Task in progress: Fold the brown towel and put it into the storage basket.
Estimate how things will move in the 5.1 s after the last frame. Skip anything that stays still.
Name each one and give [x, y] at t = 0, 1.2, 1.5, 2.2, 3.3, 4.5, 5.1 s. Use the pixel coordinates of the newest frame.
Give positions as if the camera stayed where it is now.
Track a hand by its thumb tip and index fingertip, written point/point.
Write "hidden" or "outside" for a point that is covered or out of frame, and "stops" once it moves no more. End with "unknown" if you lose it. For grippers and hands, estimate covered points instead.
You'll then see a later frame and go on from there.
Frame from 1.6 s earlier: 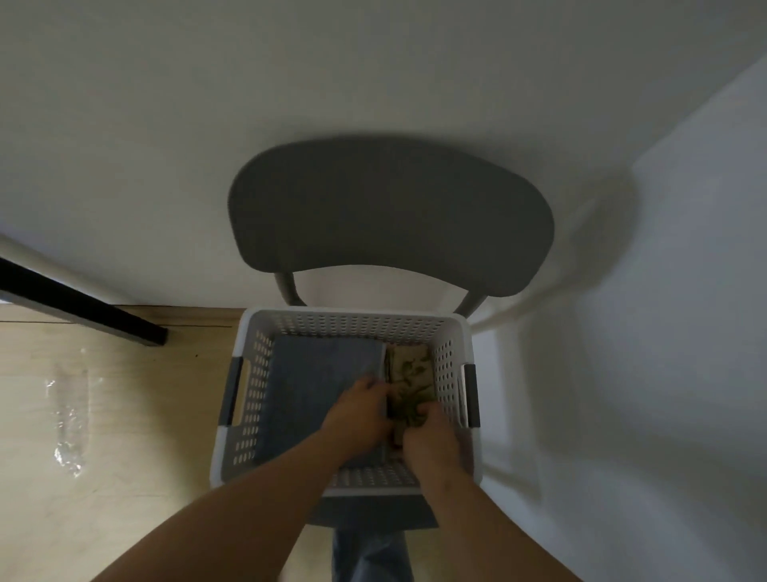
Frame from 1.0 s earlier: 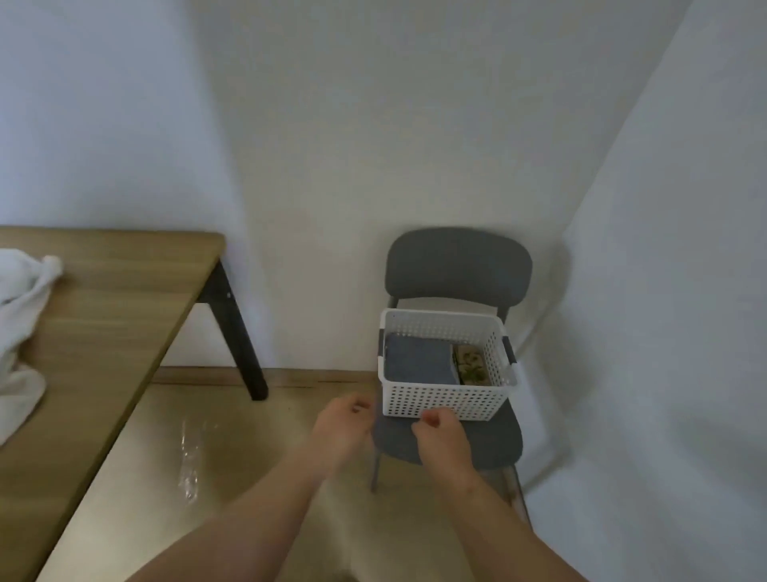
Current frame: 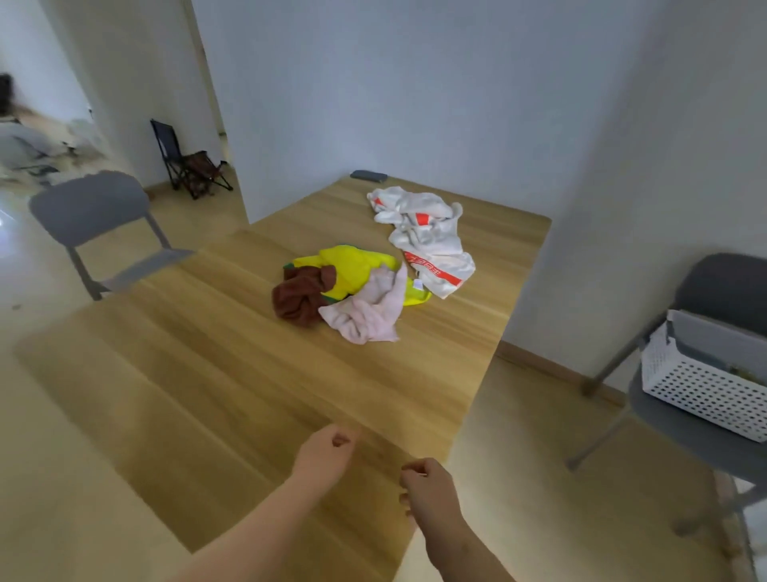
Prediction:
brown towel: [302, 294] [308, 300] [310, 327] [310, 324] [320, 271] [297, 388] [304, 393]
left hand: [351, 441]/[358, 440] [299, 323]/[304, 321] [298, 340]/[299, 340] [309, 274]/[307, 273] [290, 211]/[307, 202] [290, 353]/[295, 360] [277, 347]/[280, 336]
right hand: [405, 478]/[397, 471] [303, 369]/[324, 361] [307, 366]/[330, 331] [322, 292]/[326, 294] [389, 252]/[372, 241] [320, 392]/[313, 393] [363, 408]/[378, 399]

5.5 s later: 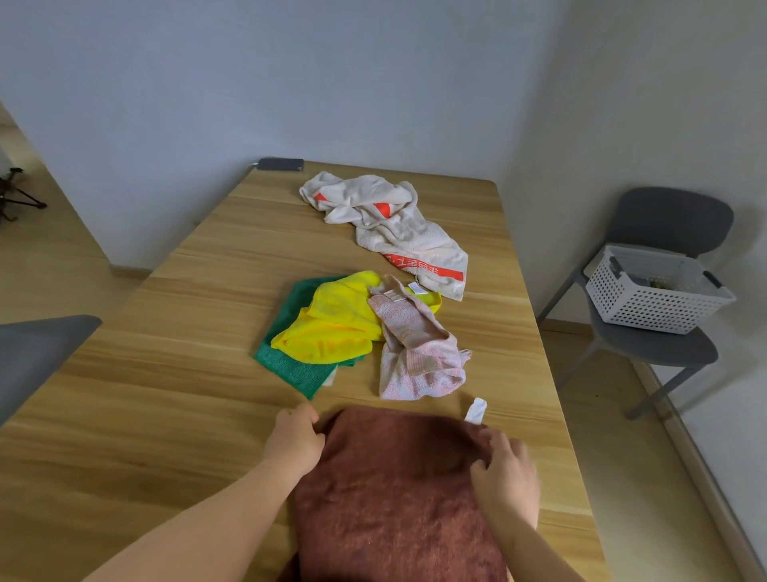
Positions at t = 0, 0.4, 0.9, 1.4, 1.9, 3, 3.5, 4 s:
brown towel: [395, 494] [391, 491] [400, 518] [403, 515] [404, 513] [397, 461] [407, 457] [422, 475]
left hand: [320, 429]/[318, 414] [309, 404]/[311, 391] [365, 517]/[369, 490] outside/[399, 569] [374, 577]/[387, 544] [315, 404]/[316, 382] [341, 469]/[332, 440] [344, 494]/[315, 492]
right hand: [482, 466]/[481, 432] [447, 473]/[450, 430] outside/[414, 568] outside/[423, 578] [440, 572]/outside [464, 430]/[464, 397] [414, 506]/[407, 494] [436, 521]/[435, 518]

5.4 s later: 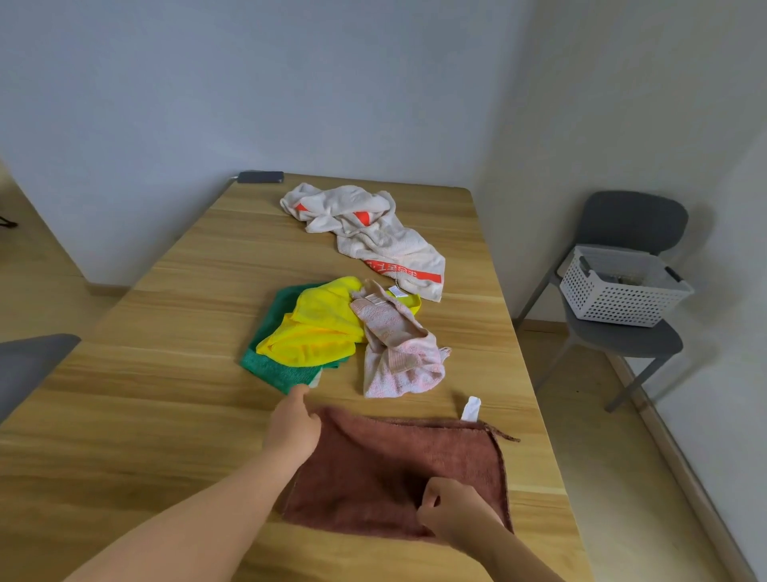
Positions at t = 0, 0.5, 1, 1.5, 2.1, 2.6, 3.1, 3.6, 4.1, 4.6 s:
brown towel: [393, 473] [398, 477] [385, 487] [388, 487] [393, 473] [381, 472] [331, 476] [327, 476] [372, 485] [370, 460]
left hand: [311, 408]/[311, 389] [339, 468]/[339, 449] [302, 442]/[294, 425] [306, 433]/[306, 436] [345, 466]/[348, 435] [332, 465]/[347, 448] [304, 470]/[289, 455] [282, 484]/[290, 466] [348, 492]/[355, 461] [358, 440]/[364, 437]
right hand: [424, 506]/[422, 511] [466, 457]/[462, 440] [472, 456]/[460, 434] [474, 453]/[472, 447] [475, 469]/[489, 442] [438, 454]/[446, 452] [341, 476]/[342, 471] [366, 484]/[370, 472] [411, 495]/[409, 481] [379, 489]/[368, 491]

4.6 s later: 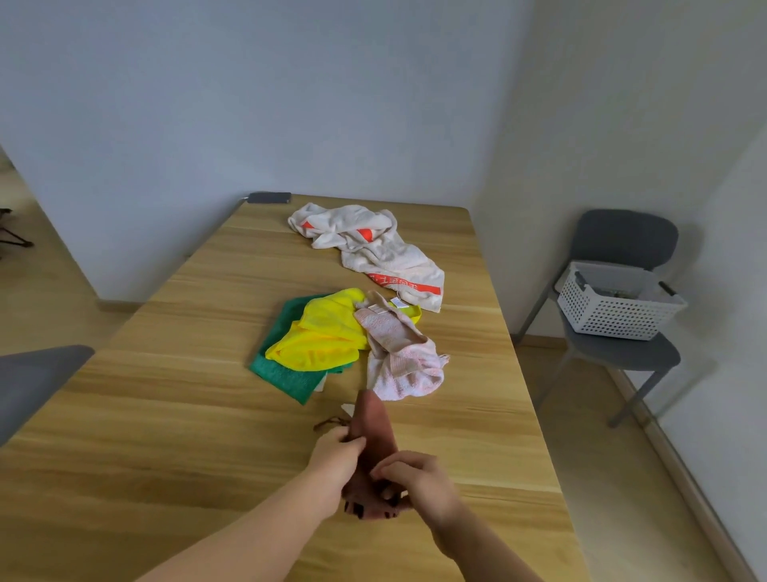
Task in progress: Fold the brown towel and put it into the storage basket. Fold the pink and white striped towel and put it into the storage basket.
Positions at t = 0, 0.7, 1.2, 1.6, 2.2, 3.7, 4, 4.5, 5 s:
brown towel: [373, 454] [433, 491] [637, 467] outside [736, 338] [625, 321] [628, 318] [635, 298] [629, 297]
left hand: [361, 437]/[367, 435] [420, 453]/[406, 418] [663, 473]/[638, 437] outside [756, 291]/[745, 285] [605, 287]/[612, 284] [604, 286]/[611, 282] [610, 266]/[615, 265] [619, 277]/[623, 275]
right hand: [381, 476]/[370, 479] [463, 552]/[449, 519] [719, 525]/[714, 527] outside outside/[763, 307] [640, 297]/[639, 298] [624, 297]/[626, 295] [635, 279]/[632, 282] [649, 291]/[650, 290]

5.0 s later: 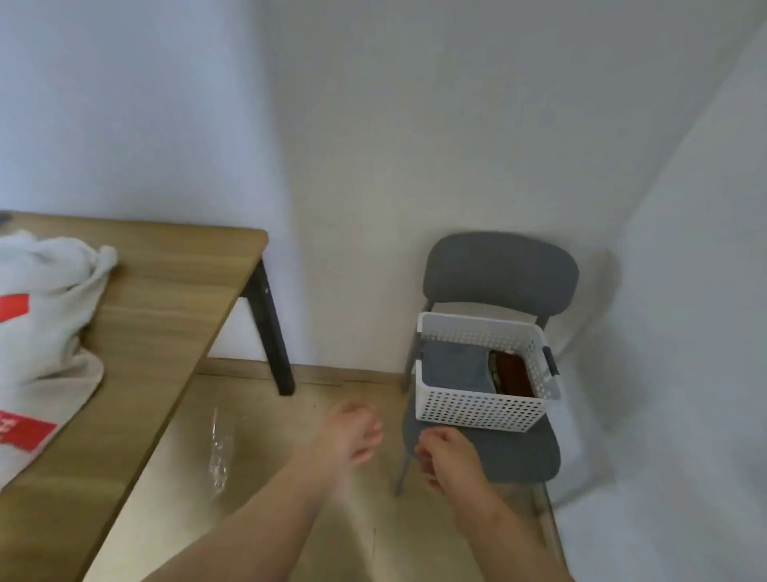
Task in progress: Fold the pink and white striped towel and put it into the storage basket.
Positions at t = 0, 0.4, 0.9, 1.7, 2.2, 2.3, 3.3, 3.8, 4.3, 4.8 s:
left hand: [373, 412]/[373, 412] outside unknown
right hand: [422, 443]/[418, 445] outside unknown

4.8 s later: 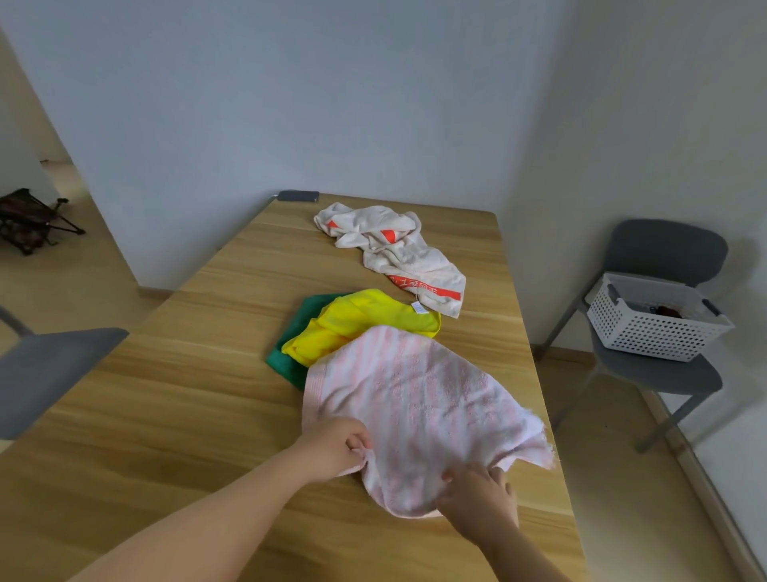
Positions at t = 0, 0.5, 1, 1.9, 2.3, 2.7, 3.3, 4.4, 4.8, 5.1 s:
pink and white striped towel: [417, 414] [434, 406] [444, 408] [467, 438] [426, 440] [404, 452] [418, 406] [401, 426] [405, 453] [402, 436]
left hand: [364, 451]/[375, 449] [394, 444]/[397, 395] [398, 394]/[401, 388] [391, 417]/[381, 411] [367, 359]/[376, 356] [366, 355]/[384, 345] [310, 305]/[328, 307] [324, 415]/[331, 406] [319, 407]/[322, 411] [306, 362]/[311, 366]
right hand: [443, 489]/[437, 467] [417, 424]/[427, 441] [403, 428]/[405, 402] [434, 391]/[422, 396] [444, 378]/[454, 351] [383, 420]/[398, 383] [478, 347]/[461, 323] [489, 459]/[497, 471] [506, 453]/[505, 458] [511, 398]/[501, 396]

